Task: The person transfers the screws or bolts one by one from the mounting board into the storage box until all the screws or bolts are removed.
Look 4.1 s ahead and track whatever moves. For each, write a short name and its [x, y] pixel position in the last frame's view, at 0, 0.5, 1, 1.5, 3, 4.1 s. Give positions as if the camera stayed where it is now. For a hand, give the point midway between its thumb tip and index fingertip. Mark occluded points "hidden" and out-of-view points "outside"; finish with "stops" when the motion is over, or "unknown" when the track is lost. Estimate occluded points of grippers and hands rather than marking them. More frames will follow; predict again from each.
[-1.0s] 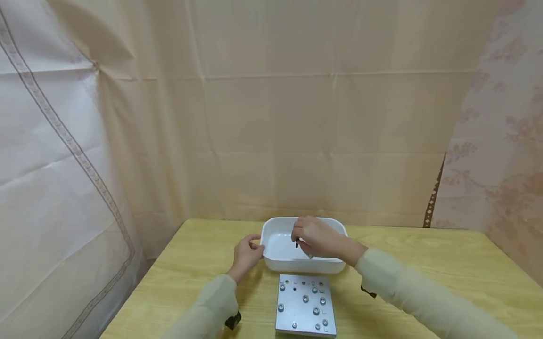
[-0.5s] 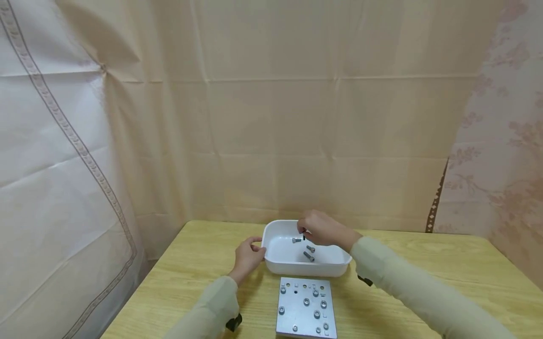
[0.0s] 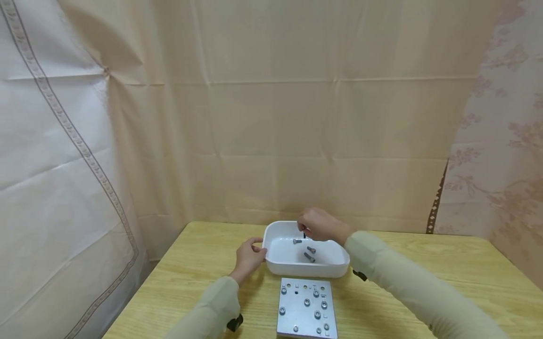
black screw: [305, 234] [294, 249] stops
right hand: [306, 231] [301, 233] [303, 269] [303, 293] [303, 303] [306, 295]

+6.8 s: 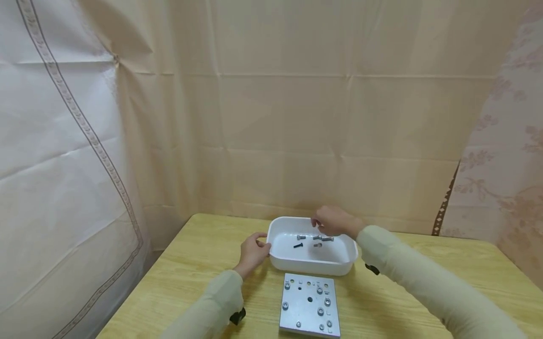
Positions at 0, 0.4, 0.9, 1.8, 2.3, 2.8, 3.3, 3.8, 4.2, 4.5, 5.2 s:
right hand: [318, 229] [314, 244] [319, 280] [326, 303] [325, 304] [326, 301] stops

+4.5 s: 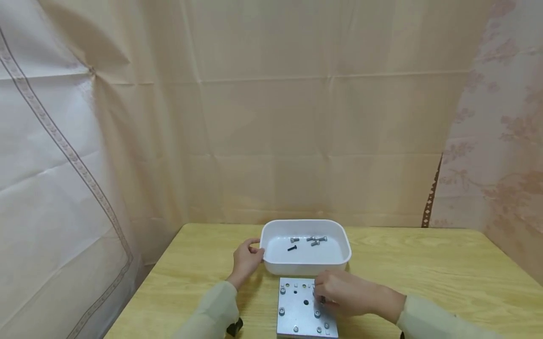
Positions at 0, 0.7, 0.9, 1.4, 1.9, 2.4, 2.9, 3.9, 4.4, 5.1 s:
silver bolt: [322, 299] [322, 297] [321, 291] [317, 261] [312, 244] [308, 235] [307, 235] [319, 243] [327, 248] [327, 248]
right hand: [323, 305] [321, 302] [320, 295] [317, 263] [310, 246] [307, 239] [307, 234] [310, 256] [316, 284] [324, 322]

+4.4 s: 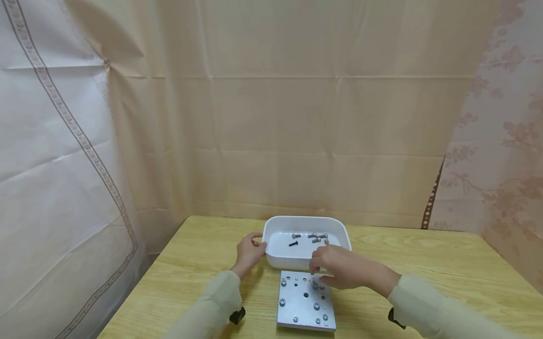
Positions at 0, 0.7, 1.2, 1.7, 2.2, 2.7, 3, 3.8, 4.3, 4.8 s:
slim silver bolt: [325, 316] hidden hidden hidden [325, 313] [321, 300] [318, 281] [311, 251] [311, 239] [313, 232]
right hand: [317, 278] [324, 314] [324, 316] [324, 316] [323, 314] [320, 299] [317, 284] [311, 250] [311, 239] [311, 232]

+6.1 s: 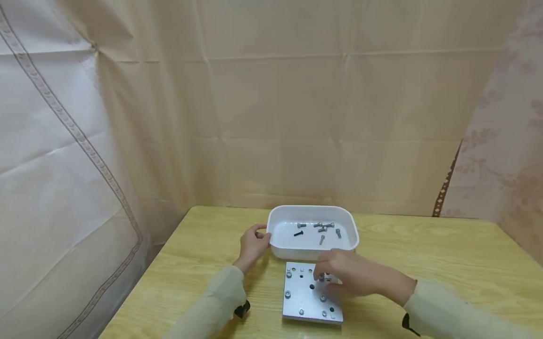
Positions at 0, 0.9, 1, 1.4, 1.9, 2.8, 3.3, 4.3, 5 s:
small silver screw: [324, 314] hidden hidden hidden hidden [318, 245] [319, 232] [316, 239] [316, 239]
right hand: [321, 284] [323, 317] [323, 316] [322, 315] [323, 303] [318, 245] [319, 233] [313, 225] [313, 262]

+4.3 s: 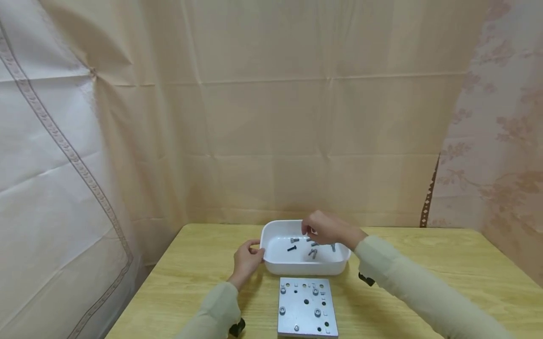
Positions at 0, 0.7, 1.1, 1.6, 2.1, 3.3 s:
small silver screw: [296, 328] [296, 328] [296, 328] hidden hidden [305, 289]
right hand: [306, 237] [308, 273] [300, 304] [293, 326] [294, 325] [306, 288]

